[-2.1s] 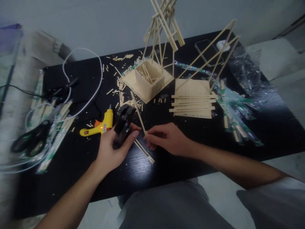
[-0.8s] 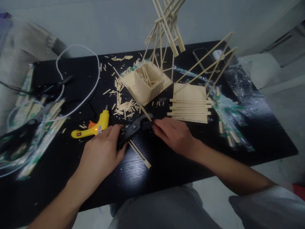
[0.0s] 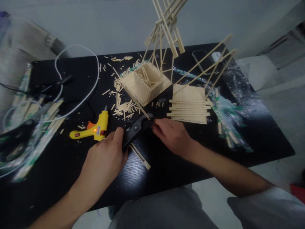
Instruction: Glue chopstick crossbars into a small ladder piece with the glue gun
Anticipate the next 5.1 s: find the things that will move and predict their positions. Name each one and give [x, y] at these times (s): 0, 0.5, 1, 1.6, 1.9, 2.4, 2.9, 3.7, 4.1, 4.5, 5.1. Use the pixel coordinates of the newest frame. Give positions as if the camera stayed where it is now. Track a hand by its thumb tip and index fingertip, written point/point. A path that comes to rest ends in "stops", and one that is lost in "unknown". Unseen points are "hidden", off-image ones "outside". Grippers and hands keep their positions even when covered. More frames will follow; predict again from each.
black cutting shears: [135, 129] [135, 129] [123, 123] [131, 138] [133, 137] [115, 116] [116, 116] [131, 126] [138, 132] stops
long wooden chopstick: [140, 106] [139, 107] [123, 93] [149, 123] [148, 119] [144, 125] [133, 134] [136, 134] stops
left hand: [121, 143]/[120, 142] [116, 145]/[119, 141] [121, 130]/[113, 132] [132, 136]/[121, 145] [134, 137]/[118, 144] [125, 125]/[120, 129] [128, 126]/[124, 130] [119, 134]/[119, 125] [122, 139]/[125, 128] [124, 140]/[125, 134] [124, 141]/[125, 136]
right hand: [154, 124]/[152, 129] [153, 126]/[152, 130] [148, 125]/[151, 128] [148, 128]/[143, 129] [148, 129]/[148, 131] [143, 137]/[145, 138] [145, 147]/[144, 136] [147, 131]/[151, 128] [147, 131]/[152, 130] [147, 132]/[152, 131] [146, 131]/[153, 133]

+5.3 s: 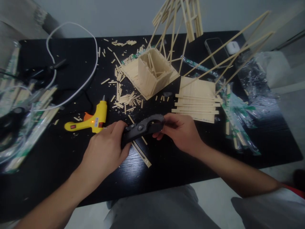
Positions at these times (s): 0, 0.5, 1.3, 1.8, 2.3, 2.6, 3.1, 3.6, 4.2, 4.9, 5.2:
right hand: [151, 126]/[157, 129] [150, 125]/[154, 129] [150, 126]/[154, 130] [151, 125]/[155, 131] [151, 125]/[154, 130] [151, 125]/[155, 130] [152, 124]/[156, 131] [152, 124]/[157, 135] [151, 124]/[159, 137] [149, 125]/[155, 133] [148, 127]/[154, 128]

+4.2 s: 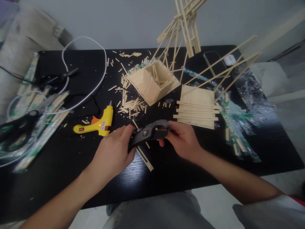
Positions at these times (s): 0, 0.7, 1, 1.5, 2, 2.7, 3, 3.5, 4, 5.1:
black cutting shears: [145, 134] [145, 131] [146, 130] [145, 132] [145, 132] [133, 124] [124, 118] [132, 120] [146, 141] [136, 145]
left hand: [130, 141]/[133, 136] [128, 141]/[130, 141] [131, 141]/[132, 139] [130, 143]/[131, 140] [131, 143]/[131, 140] [142, 136]/[133, 146] [140, 130]/[135, 137] [140, 133]/[138, 135] [143, 145]/[144, 134] [143, 151]/[144, 138]
right hand: [155, 129]/[162, 141] [153, 129]/[158, 137] [153, 131]/[157, 132] [156, 130]/[158, 139] [155, 129]/[156, 138] [152, 130]/[149, 133] [156, 126]/[154, 126] [153, 127]/[153, 133] [145, 140]/[148, 143] [147, 151]/[150, 136]

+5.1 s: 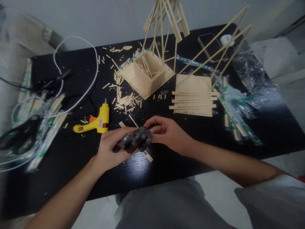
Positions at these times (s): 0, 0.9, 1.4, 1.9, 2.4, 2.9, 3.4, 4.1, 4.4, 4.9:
black cutting shears: [133, 139] [140, 143] [128, 113] [135, 117] [135, 116] [132, 114] [142, 125] [149, 129] [148, 131] [125, 116]
long wooden chopstick: [136, 126] [136, 126] [136, 126] [136, 126] [135, 131] [132, 133] hidden hidden hidden [134, 136]
left hand: [141, 144]/[141, 132] [135, 141]/[145, 132] [132, 123]/[131, 121] [134, 127]/[130, 121] [134, 126]/[130, 122] [130, 123]/[127, 123] [133, 132]/[135, 125] [125, 135]/[137, 128] [128, 134]/[137, 127] [144, 134]/[139, 131]
right hand: [141, 143]/[145, 129] [140, 141]/[143, 139] [149, 126]/[150, 129] [145, 132]/[143, 131] [143, 138]/[141, 140] [148, 135]/[145, 139] [149, 132]/[144, 133] [159, 106]/[159, 104] [155, 108]/[158, 106] [136, 127]/[139, 127]

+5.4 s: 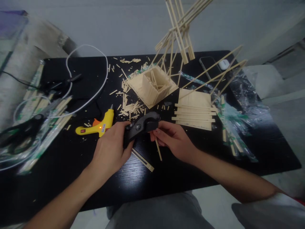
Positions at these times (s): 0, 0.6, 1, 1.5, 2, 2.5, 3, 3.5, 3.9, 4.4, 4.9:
black cutting shears: [139, 127] [141, 130] [141, 129] [141, 130] [134, 125] [99, 112] [118, 116] [119, 116] stops
long wooden chopstick: [157, 144] [161, 146] [162, 145] [163, 147] [150, 134] [133, 127] [136, 143] [136, 143] [138, 142] stops
left hand: [129, 135]/[130, 125] [128, 138]/[130, 127] [129, 138]/[130, 128] [126, 140]/[126, 137] [146, 138]/[143, 143] [126, 125]/[125, 128] [135, 137]/[128, 138] [140, 139]/[131, 138] [139, 133]/[133, 131] [141, 133]/[135, 129] [143, 133]/[135, 127]
right hand: [151, 129]/[151, 137] [149, 132]/[153, 141] [149, 130]/[154, 141] [149, 131]/[155, 140] [152, 128]/[156, 127] [151, 142]/[151, 130] [148, 150]/[150, 138] [143, 160]/[144, 150] [142, 161]/[144, 150] [142, 160]/[144, 149] [142, 159]/[144, 147]

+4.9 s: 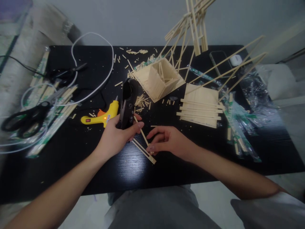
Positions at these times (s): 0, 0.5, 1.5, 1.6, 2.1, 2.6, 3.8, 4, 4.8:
black cutting shears: [126, 106] [126, 105] [151, 131] [151, 131] [149, 132] [149, 133] [142, 120] [143, 120] [145, 122]
long wooden chopstick: [142, 132] [142, 131] [150, 117] [150, 117] [149, 118] [149, 119] [158, 101] [157, 102] [157, 103]
left hand: [148, 125]/[140, 120] [145, 122]/[139, 120] [153, 140]/[153, 128] [152, 140]/[153, 129] [151, 141]/[152, 130] [151, 141]/[153, 132] [133, 128]/[135, 115] [134, 128]/[135, 115] [136, 131]/[136, 122]
right hand: [146, 150]/[147, 140] [145, 149]/[147, 138] [150, 137]/[156, 128] [150, 138]/[156, 128] [148, 141]/[155, 127] [148, 144]/[156, 130] [164, 118]/[178, 124] [165, 119]/[179, 126] [168, 118]/[175, 129]

